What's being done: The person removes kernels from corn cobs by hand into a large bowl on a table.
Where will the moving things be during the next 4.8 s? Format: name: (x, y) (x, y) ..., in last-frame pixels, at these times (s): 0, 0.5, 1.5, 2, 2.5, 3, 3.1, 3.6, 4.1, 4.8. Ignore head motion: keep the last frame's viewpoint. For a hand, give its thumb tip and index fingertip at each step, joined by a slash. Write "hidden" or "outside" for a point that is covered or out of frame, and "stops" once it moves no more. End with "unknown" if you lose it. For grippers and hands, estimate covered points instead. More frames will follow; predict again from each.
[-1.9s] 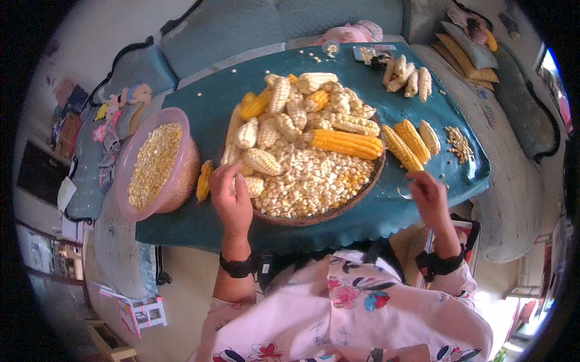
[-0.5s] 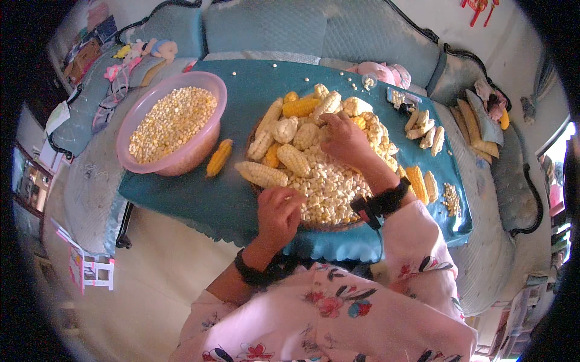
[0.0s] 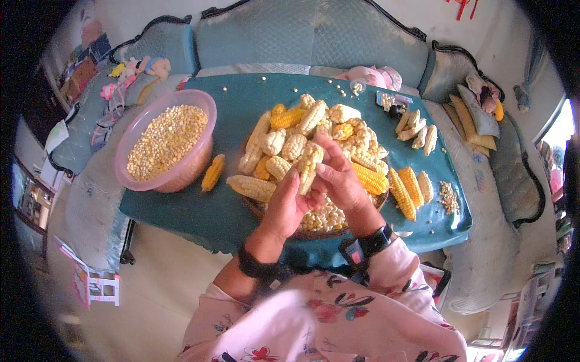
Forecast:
left hand: (292, 171)/(314, 167) (289, 168)/(294, 158) (293, 161)/(300, 151) (294, 162)/(302, 150) (284, 158)/(294, 158) (286, 149)/(293, 151) (281, 144)/(295, 139) (296, 161)/(305, 155) (288, 157)/(305, 161) (288, 162)/(303, 160)
right hand: (321, 165)/(318, 138) (314, 164)/(305, 173) (308, 170)/(303, 180) (308, 172)/(304, 180) (320, 166)/(314, 171) (317, 170)/(314, 169) (319, 169)/(316, 167) (318, 162)/(313, 169) (313, 167)/(312, 174) (316, 167)/(308, 174)

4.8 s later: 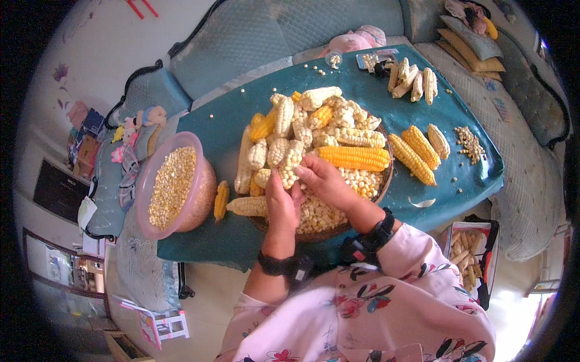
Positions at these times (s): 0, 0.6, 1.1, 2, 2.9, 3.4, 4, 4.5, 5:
right hand: (297, 168)/(295, 177) (306, 157)/(305, 174) (303, 161)/(302, 174) (297, 173)/(292, 177) (296, 172)/(297, 178) (305, 175)/(300, 176) (301, 177)/(305, 172) (302, 174)/(305, 173) (435, 128)/(430, 128)

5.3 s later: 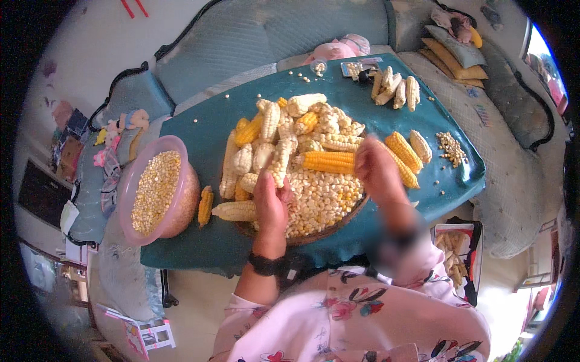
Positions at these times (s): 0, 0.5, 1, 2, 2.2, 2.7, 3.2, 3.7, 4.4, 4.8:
small pale corn cob with patchy kernels: (281, 161) (289, 163) (285, 167) (288, 167) (290, 167) (288, 168) (287, 168) (292, 168) (283, 165) (279, 157)
left hand: (266, 173)/(276, 160) (275, 172)/(282, 159) (269, 172)/(278, 162) (275, 175)/(280, 165) (278, 175)/(282, 164) (274, 175)/(280, 166) (273, 175)/(279, 165) (280, 177)/(283, 166) (266, 171)/(282, 170) (263, 166)/(271, 152)
right hand: (371, 137)/(361, 153) (294, 172)/(294, 178) (297, 171)/(292, 175) (298, 170)/(294, 178) (300, 169)/(295, 177) (302, 168)/(298, 179) (298, 172)/(295, 180) (303, 167)/(298, 175) (301, 167)/(302, 169) (285, 176)/(289, 173)

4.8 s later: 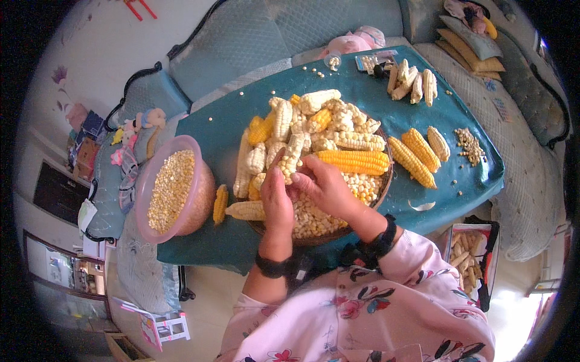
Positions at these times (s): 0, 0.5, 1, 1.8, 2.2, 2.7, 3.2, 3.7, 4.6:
left hand: (274, 167)/(283, 152) (290, 166)/(292, 150) (290, 163)/(297, 151) (281, 166)/(289, 155) (289, 165)/(292, 152) (287, 165)/(290, 152) (284, 166)/(291, 153) (286, 167)/(293, 155) (281, 169)/(290, 155)
right hand: (297, 177)/(301, 173) (307, 175)/(305, 174) (308, 174)/(305, 174) (299, 179)/(302, 181) (306, 180)/(309, 177) (306, 181)/(304, 179) (306, 182)/(302, 178) (304, 181)/(302, 178) (303, 175)/(302, 180)

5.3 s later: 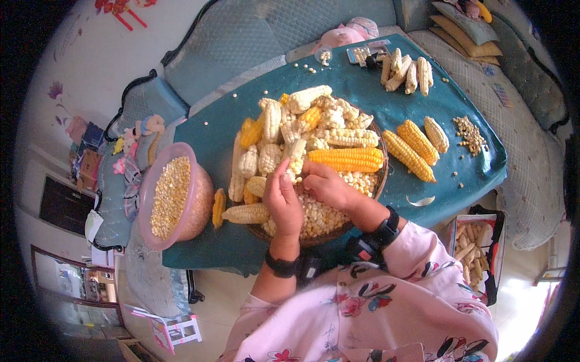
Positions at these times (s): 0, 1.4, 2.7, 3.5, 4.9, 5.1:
small pale corn cob with patchy kernels: (295, 160) (289, 154) (274, 158) (284, 159) hidden hidden
left hand: (285, 173)/(287, 160) (286, 173)/(278, 158) (269, 176)/(273, 161) (269, 178)/(278, 161) (293, 180)/(294, 165) (274, 186)/(283, 179)
right hand: (302, 178)/(297, 180) (298, 169)/(296, 173) (305, 167)/(303, 161) (310, 168)/(307, 158) (501, 224)/(500, 225) (486, 196)/(481, 204)

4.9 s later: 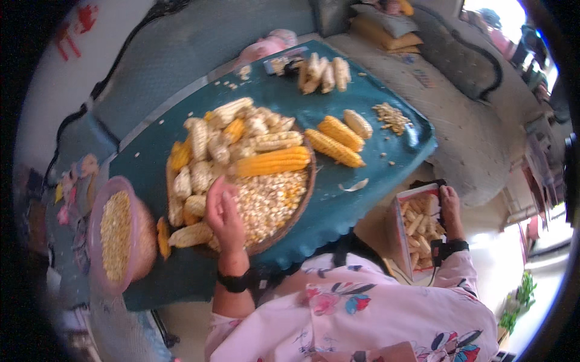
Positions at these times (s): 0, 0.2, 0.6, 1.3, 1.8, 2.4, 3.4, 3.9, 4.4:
tapered white corn cob: (191, 235) (191, 235) (191, 235) (190, 232) (239, 184) (259, 182) (262, 185) (238, 144) (211, 126)
left hand: (225, 193)/(223, 179) (208, 203)/(215, 195) (179, 250)/(176, 243) (185, 243)/(165, 236) (223, 205)/(214, 189) (244, 197)/(234, 185) (232, 207)/(232, 186) (222, 172)/(225, 148) (201, 145)/(201, 129)
right hand: (442, 187)/(441, 188) (417, 166)/(415, 175) (294, 205)/(286, 197) (202, 242)/(186, 217) (247, 183)/(235, 174) (274, 167)/(261, 174) (276, 169)/(258, 166) (245, 120)/(228, 128) (209, 104)/(204, 107)

